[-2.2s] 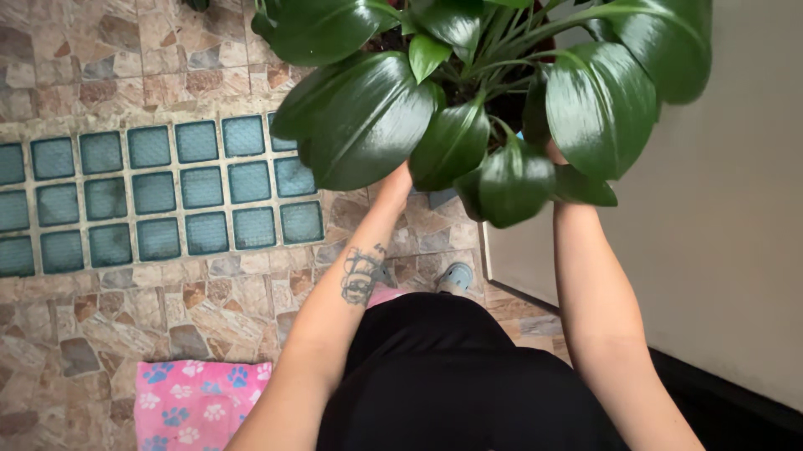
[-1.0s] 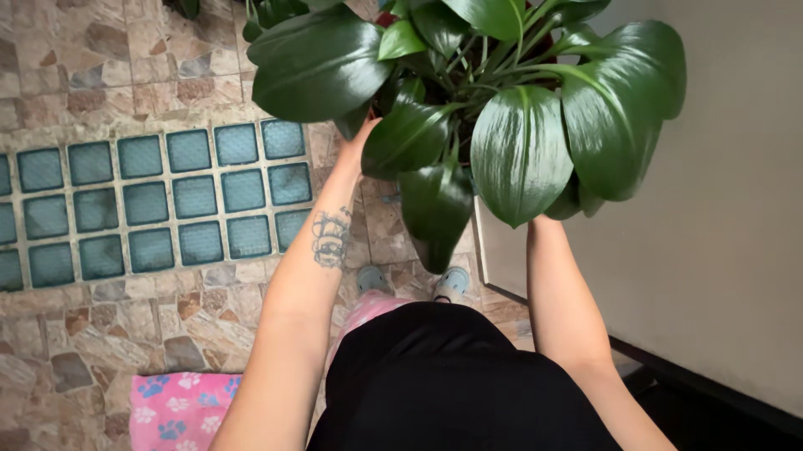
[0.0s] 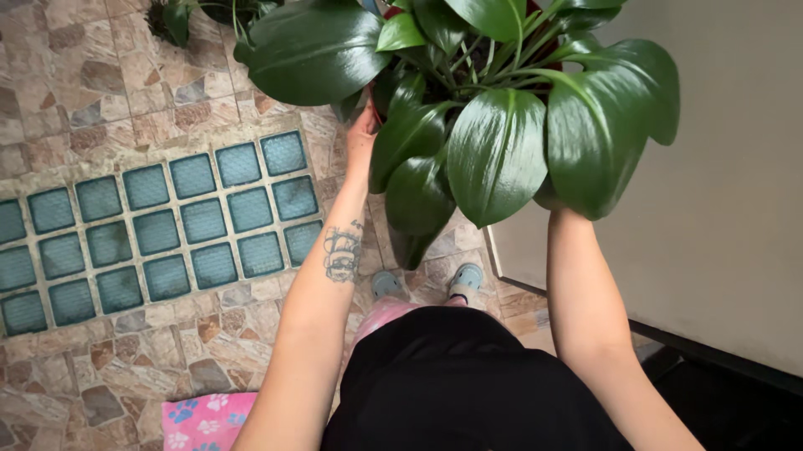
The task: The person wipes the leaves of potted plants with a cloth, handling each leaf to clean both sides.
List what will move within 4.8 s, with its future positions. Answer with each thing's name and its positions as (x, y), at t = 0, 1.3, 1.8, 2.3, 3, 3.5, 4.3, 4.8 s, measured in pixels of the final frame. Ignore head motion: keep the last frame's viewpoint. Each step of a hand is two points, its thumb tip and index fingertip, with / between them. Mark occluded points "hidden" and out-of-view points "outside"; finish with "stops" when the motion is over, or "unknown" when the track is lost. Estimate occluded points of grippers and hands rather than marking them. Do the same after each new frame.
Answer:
broad-leaved plant in a red pot: (462, 75) (483, 83) (458, 89) (484, 93) (494, 75) (499, 65) (438, 65) (450, 84)
white cloth: hidden hidden hidden hidden hidden hidden (536, 223) (642, 205)
left hand: (393, 123)/(375, 93) (394, 143)/(399, 122) (398, 150)/(401, 128) (412, 154)/(415, 130) (406, 155)/(402, 129) (397, 143)/(382, 128) (415, 176)/(411, 163) (470, 354)/(464, 327)
right hand: (561, 117)/(566, 98) (552, 181)/(556, 160) (517, 165)/(515, 149) (505, 140)/(500, 127) (509, 134)/(503, 122) (513, 133)/(505, 123) (555, 174)/(548, 165) (634, 210)/(684, 169)

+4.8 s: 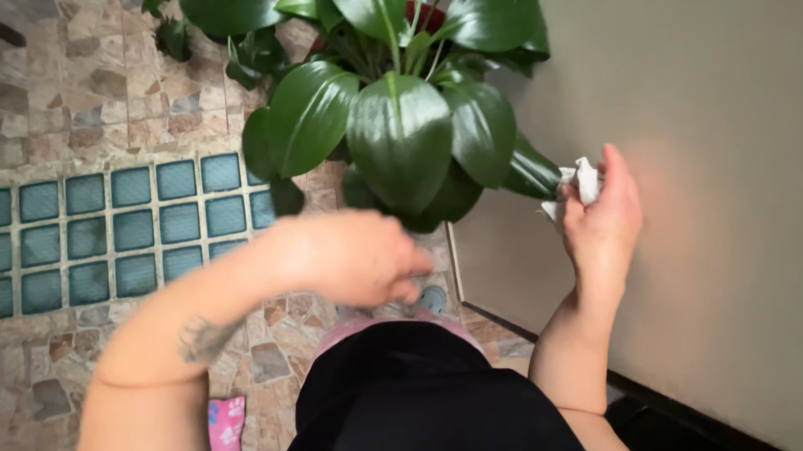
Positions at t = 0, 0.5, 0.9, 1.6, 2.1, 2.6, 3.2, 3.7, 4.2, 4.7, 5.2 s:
white cloth: (577, 185) (568, 190) (583, 212) (612, 45) (544, 201) (490, 238) (590, 200) (596, 75) (607, 2) (556, 4) (531, 51)
left hand: (407, 296)/(407, 278) (517, 64)/outside (521, 86)/(517, 28) (507, 100)/(527, 41) (472, 249)/(511, 216) (445, 254)/(448, 239) (578, 86)/(560, 92) (517, 61)/(531, 65) (532, 50)/(531, 63) (512, 60)/(518, 58) (478, 44)/(526, 34)
right hand: (571, 191)/(609, 153) (557, 178)/(589, 152) (565, 212)/(608, 174) (624, 49)/(657, 11) (556, 201)/(557, 190) (498, 200)/(502, 187) (588, 210)/(610, 184) (616, 82)/(650, 46) (626, 7)/outside (571, 8)/outside (522, 85)/(513, 65)

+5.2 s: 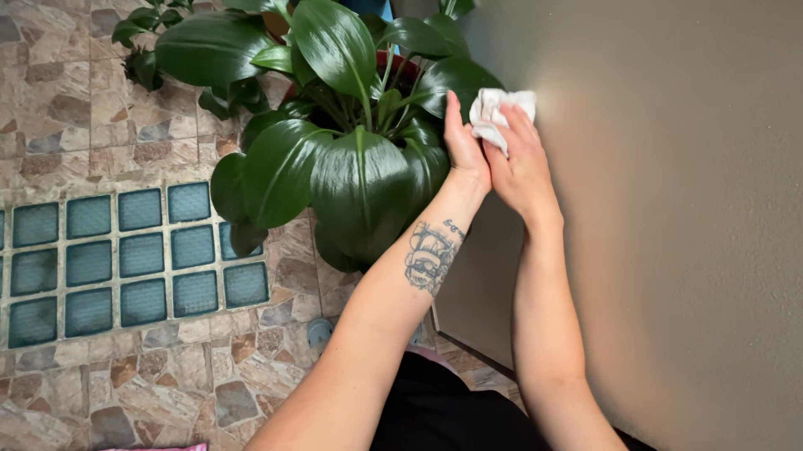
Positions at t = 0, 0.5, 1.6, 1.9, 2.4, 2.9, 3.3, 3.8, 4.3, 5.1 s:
white cloth: (499, 113) (549, 151) (485, 106) (471, 98) (496, 159) (499, 151) (492, 179) (485, 148) (485, 123) (457, 110)
left hand: (448, 96)/(494, 90) (452, 91)/(477, 86) (471, 122)/(486, 114) (443, 107)/(483, 91) (436, 91)/(482, 84) (444, 65)/(496, 65) (483, 104)/(478, 116) (468, 111)/(467, 106) (454, 130)/(455, 127) (433, 112)/(458, 102)
right hand: (489, 144)/(481, 123) (576, 133)/(569, 131) (495, 115)/(498, 86) (469, 122)/(463, 103) (521, 158)/(499, 148) (518, 161)/(506, 145) (515, 165)/(494, 159) (498, 149)/(485, 153) (493, 115)/(484, 106) (456, 120)/(455, 101)

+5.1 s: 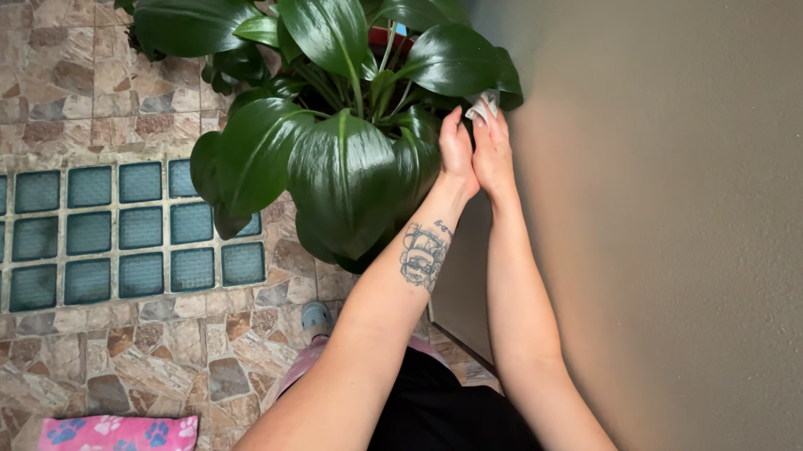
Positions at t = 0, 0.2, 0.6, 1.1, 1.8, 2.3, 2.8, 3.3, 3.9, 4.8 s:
white cloth: (482, 110) (482, 120) (488, 141) (485, 170) (534, 200) (501, 161) (507, 126) (460, 120) (503, 164) (535, 234)
left hand: (456, 111)/(483, 101) (451, 106)/(481, 93) (443, 103)/(477, 95) (446, 95)/(474, 86) (525, 163)/(519, 142) (437, 114)/(436, 106) (457, 80)/(451, 93) (454, 70)/(456, 85) (455, 69)/(459, 89) (456, 279)/(459, 276)
right hand: (480, 120)/(480, 101) (483, 133)/(481, 113) (494, 155)/(486, 137) (479, 185)/(483, 167) (535, 230)/(541, 200) (516, 189)/(511, 148) (529, 162)/(514, 129) (479, 148)/(455, 129) (513, 189)/(509, 158) (539, 257)/(555, 226)

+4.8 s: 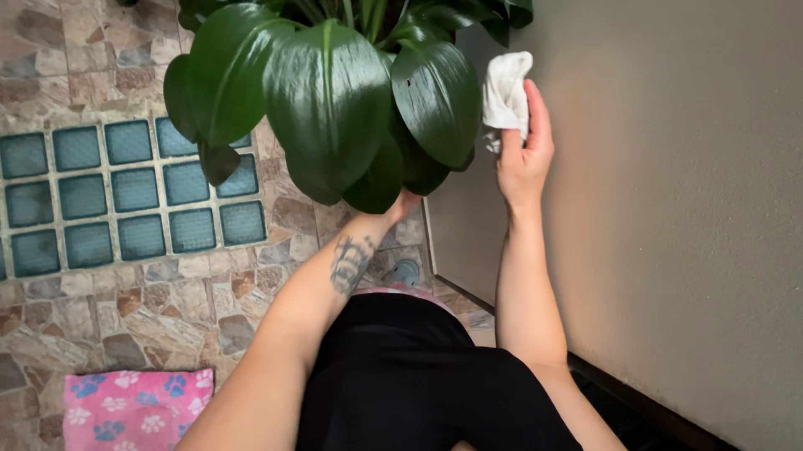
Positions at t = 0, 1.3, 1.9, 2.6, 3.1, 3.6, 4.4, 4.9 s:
white cloth: (507, 95) (436, 235) (345, 200) (211, 118) (196, 66) (178, 7) outside outside
left hand: (435, 179)/(440, 180) (424, 174)/(432, 158) (316, 174)/(324, 180) (195, 113)/(210, 110) (143, 55)/(162, 51) outside outside outside
right hand: (510, 121)/(528, 85) (441, 219)/(435, 210) (366, 179)/(340, 183) (221, 128)/(218, 101) (227, 33)/(211, 47) outside outside outside

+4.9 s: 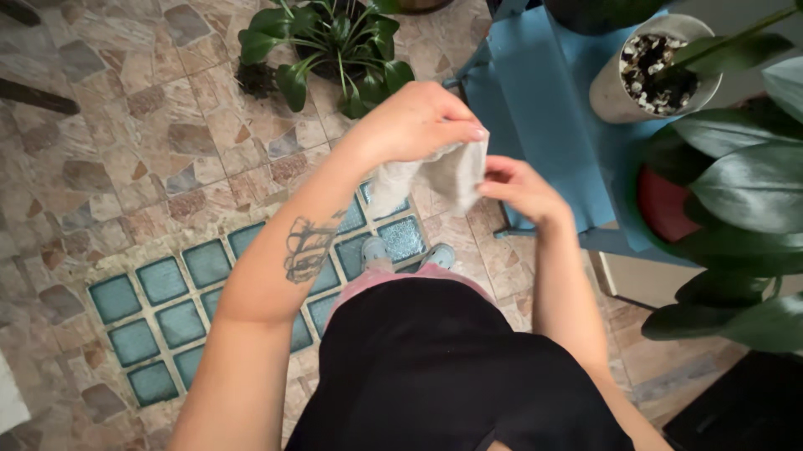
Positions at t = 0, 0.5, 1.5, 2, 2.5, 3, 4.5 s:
white cloth: (437, 173) (539, 159) (659, 172) (685, 111) (733, 63) outside outside
left hand: (479, 136)/(479, 131) (513, 196)/(513, 171) (601, 168)/(592, 144) (654, 152)/(620, 82) (725, 22)/(740, 13) outside outside
right hand: (479, 189)/(469, 164) (595, 127)/(596, 127) (720, 178)/(688, 127) (763, 110)/(712, 75) (773, 91)/(760, 55) (793, 55)/outside outside

